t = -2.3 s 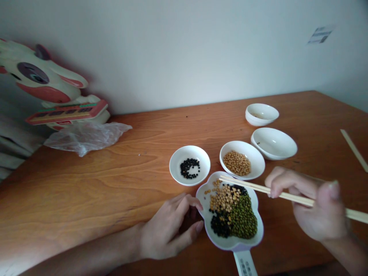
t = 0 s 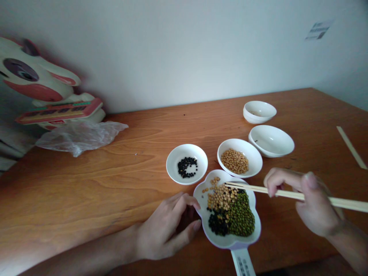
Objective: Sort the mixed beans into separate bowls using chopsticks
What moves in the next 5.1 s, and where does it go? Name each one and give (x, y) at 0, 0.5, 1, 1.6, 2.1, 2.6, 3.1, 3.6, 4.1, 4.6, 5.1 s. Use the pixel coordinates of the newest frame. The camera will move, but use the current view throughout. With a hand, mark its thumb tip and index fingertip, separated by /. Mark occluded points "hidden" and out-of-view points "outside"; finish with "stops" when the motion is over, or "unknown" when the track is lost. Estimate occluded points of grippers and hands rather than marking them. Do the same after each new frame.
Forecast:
pair of wooden chopsticks: (297, 195) (297, 202) (298, 203) (298, 204) (297, 201) (293, 196) (288, 191) (288, 195) (289, 196) (290, 197) (293, 198)
right hand: (312, 177)/(275, 200) (305, 188)/(270, 203) (313, 190)/(274, 205) (307, 192)/(270, 205) (308, 187)/(272, 204) unknown

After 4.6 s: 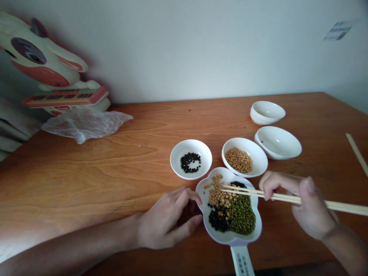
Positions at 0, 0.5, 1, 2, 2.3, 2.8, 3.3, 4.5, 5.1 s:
pair of wooden chopsticks: (296, 199) (299, 200) (302, 198) (308, 201) (304, 201) (305, 201) (302, 200) (303, 202) (305, 204)
right hand: (316, 185)/(271, 203) (313, 185)/(272, 204) (329, 179)/(279, 203) (317, 184)/(272, 203) (304, 184)/(268, 202) (311, 184)/(269, 201) (306, 184)/(268, 201) (302, 187)/(266, 201) (301, 188)/(267, 202)

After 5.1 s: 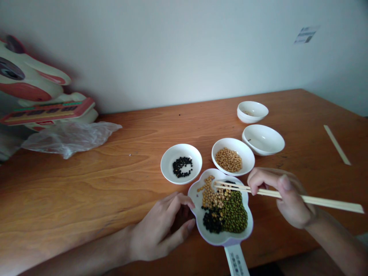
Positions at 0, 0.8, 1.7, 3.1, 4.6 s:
pair of wooden chopsticks: (287, 196) (299, 176) (278, 194) (274, 195) (279, 198)
right hand: (282, 181)/(256, 198) outside/(287, 176) (272, 180)/(250, 196) (270, 180)/(247, 196) (272, 181)/(250, 199)

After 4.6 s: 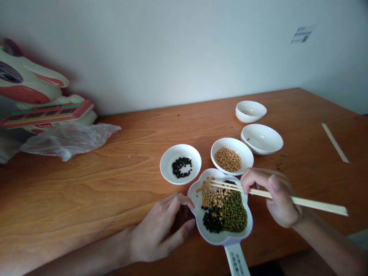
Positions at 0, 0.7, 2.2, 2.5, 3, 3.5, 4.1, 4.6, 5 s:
pair of wooden chopsticks: (277, 196) (283, 197) (276, 193) (276, 194) (291, 189) (288, 196) (288, 197) (293, 187) (291, 192)
right hand: (270, 180)/(249, 198) (276, 179)/(252, 199) (269, 177)/(247, 195) (269, 177)/(248, 196) (334, 172)/(274, 196) (298, 178)/(264, 201) (288, 181)/(260, 201) (344, 167)/(280, 191) unknown

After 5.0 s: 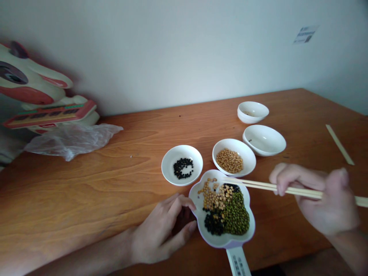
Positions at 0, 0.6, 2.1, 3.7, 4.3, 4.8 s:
pair of wooden chopsticks: (295, 195) (291, 202) (288, 202) (271, 174) (288, 193) (285, 195)

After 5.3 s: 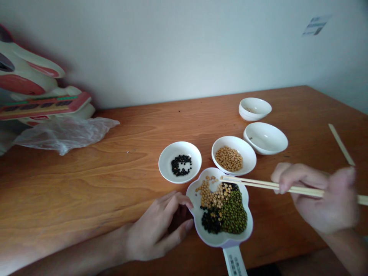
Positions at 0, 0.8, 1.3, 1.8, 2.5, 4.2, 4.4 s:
pair of wooden chopsticks: (287, 197) (288, 200) (290, 198) (311, 195) hidden (340, 192) (311, 189)
left hand: (188, 224)/(193, 212) (188, 222)/(192, 211) (189, 223)/(192, 212) (187, 222)/(191, 211) (190, 216)/(192, 201) (191, 191)/(179, 211) (189, 193)/(181, 211)

